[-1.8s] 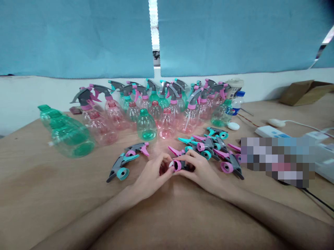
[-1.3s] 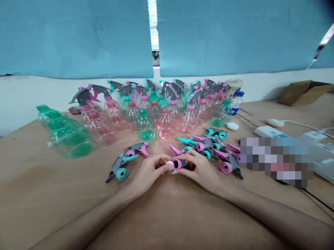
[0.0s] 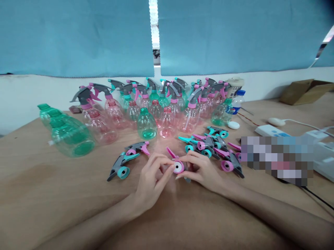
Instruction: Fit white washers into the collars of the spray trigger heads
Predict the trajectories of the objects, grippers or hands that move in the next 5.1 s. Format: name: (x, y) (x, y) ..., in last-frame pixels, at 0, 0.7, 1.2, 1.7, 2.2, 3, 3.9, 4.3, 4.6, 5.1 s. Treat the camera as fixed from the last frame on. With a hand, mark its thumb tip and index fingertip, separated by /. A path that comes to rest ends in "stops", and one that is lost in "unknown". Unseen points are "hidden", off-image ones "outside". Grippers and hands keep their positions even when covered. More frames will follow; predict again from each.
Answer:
pink and grey spray trigger head: (179, 165) (183, 163) (182, 166) (180, 165) (180, 162) (223, 127) (216, 137) stops
teal and grey spray trigger head: (121, 165) (121, 165) (121, 165) (121, 165) (121, 165) (121, 165) (122, 174) (140, 177) (171, 173) (174, 170)
white washer: hidden hidden hidden hidden hidden hidden (127, 175) (142, 180) (175, 176) (177, 174)
left hand: (173, 167)/(175, 169) (181, 181)/(183, 172) (181, 182)/(184, 176) (180, 179)/(182, 168) (172, 171)/(178, 166) (155, 182)/(161, 182) (125, 181)/(129, 173) (144, 191)/(143, 176) (169, 182)/(171, 176) (176, 178)/(173, 174)
right hand: (178, 176)/(175, 165) (180, 171)/(177, 163) (179, 174)/(176, 166) (179, 175)/(176, 166) (178, 173)/(178, 162) (224, 132)/(227, 127) (143, 187)/(142, 182) (144, 199)/(142, 175) (172, 179)/(170, 175) (176, 182)/(167, 163)

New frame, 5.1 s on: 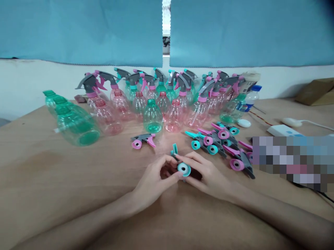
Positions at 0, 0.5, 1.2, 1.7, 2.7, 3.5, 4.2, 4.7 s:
left hand: (183, 173)/(180, 169) (176, 169)/(179, 168) (178, 178)/(186, 170) (175, 174)/(181, 168) (176, 175)/(180, 173) (176, 176)/(183, 174) (171, 170)/(179, 168) (175, 168)/(182, 167)
right hand: (182, 177)/(174, 158) (181, 173)/(180, 165) (181, 173)/(182, 165) (181, 180)/(177, 166) (178, 180)/(174, 168) (179, 180)/(175, 170) (179, 178)/(175, 161) (179, 177)/(176, 163)

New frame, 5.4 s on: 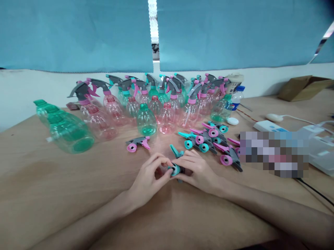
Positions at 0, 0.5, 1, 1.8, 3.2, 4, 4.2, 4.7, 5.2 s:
left hand: (171, 169)/(172, 171) (169, 175)/(169, 173) (170, 180)/(171, 182) (175, 176)/(172, 171) (174, 171)/(169, 161) (167, 164)/(163, 175) (167, 175)/(168, 174) (176, 183)/(178, 173) (177, 181)/(179, 174)
right hand: (172, 177)/(171, 167) (172, 177)/(171, 170) (174, 172)/(171, 165) (173, 174)/(171, 166) (174, 184)/(171, 170) (172, 178)/(171, 164) (174, 175)/(172, 162) (173, 177)/(172, 162) (175, 178)/(171, 166)

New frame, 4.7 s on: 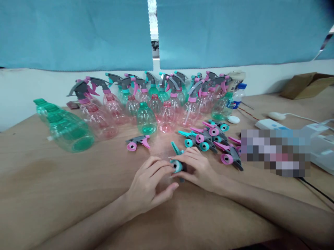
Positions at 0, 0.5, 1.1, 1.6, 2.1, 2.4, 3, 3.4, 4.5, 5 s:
teal and grey spray trigger head: (177, 164) (177, 166) (176, 163) (175, 166) (174, 167) (175, 165) (175, 166) (192, 148) (213, 127) (213, 127)
pink and grey spray trigger head: (137, 142) (137, 142) (137, 142) (137, 142) (137, 142) (137, 142) (137, 142) (138, 144) (154, 149) (175, 168)
white washer: (175, 166) (176, 165) (176, 164) (175, 168) (174, 169) (175, 167) (174, 167) (187, 149) hidden hidden
white washer: hidden hidden hidden hidden hidden hidden hidden hidden (153, 154) (174, 170)
left hand: (175, 182)/(178, 172) (177, 180)/(179, 173) (168, 176)/(176, 171) (173, 177)/(175, 170) (173, 174)/(174, 167) (175, 183)/(178, 173) (172, 178)/(177, 169) (144, 143)/(141, 138) (155, 155)/(157, 152) (175, 169)/(176, 169)
right hand: (173, 176)/(171, 161) (174, 177)/(171, 165) (176, 172)/(172, 160) (176, 175)/(169, 164) (175, 177)/(170, 166) (175, 174)/(170, 163) (173, 174)/(171, 162) (186, 152)/(184, 142) (179, 168)/(174, 163) (173, 178)/(170, 165)

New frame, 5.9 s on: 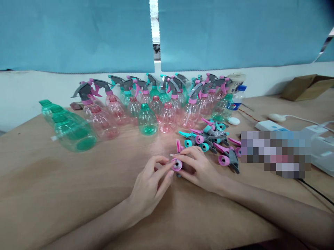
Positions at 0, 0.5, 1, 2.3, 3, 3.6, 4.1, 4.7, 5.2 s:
left hand: (169, 173)/(177, 162) (173, 174)/(180, 168) (172, 171)/(175, 163) (174, 174)/(177, 163) (169, 171)/(175, 166) (171, 171)/(178, 165) (173, 173)/(178, 169) (176, 178)/(175, 177) (174, 173)/(174, 174)

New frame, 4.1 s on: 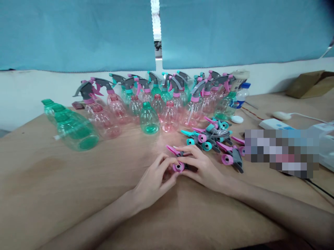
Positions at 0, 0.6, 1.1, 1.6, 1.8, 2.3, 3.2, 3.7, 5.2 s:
pink and grey spray trigger head: (181, 165) (182, 164) (183, 163) (183, 162) (183, 163) (184, 161) (180, 170) stops
white washer: (178, 167) hidden hidden (172, 162) (170, 160) (168, 161) (181, 176) (177, 173) (180, 172)
left hand: (175, 173)/(181, 168) (178, 177)/(177, 176) (176, 172)/(177, 173) (172, 166)/(170, 161) (171, 163)/(175, 160) (167, 162)/(169, 162) (177, 174)/(179, 176) (173, 172)/(177, 173) (187, 199)/(184, 181)
right hand: (179, 171)/(171, 161) (180, 170)/(173, 160) (180, 170)/(174, 159) (179, 170)/(174, 158) (180, 170)/(174, 159) (181, 168)/(176, 159) (177, 180)/(172, 170) (177, 184)/(173, 171) (179, 180)/(176, 170)

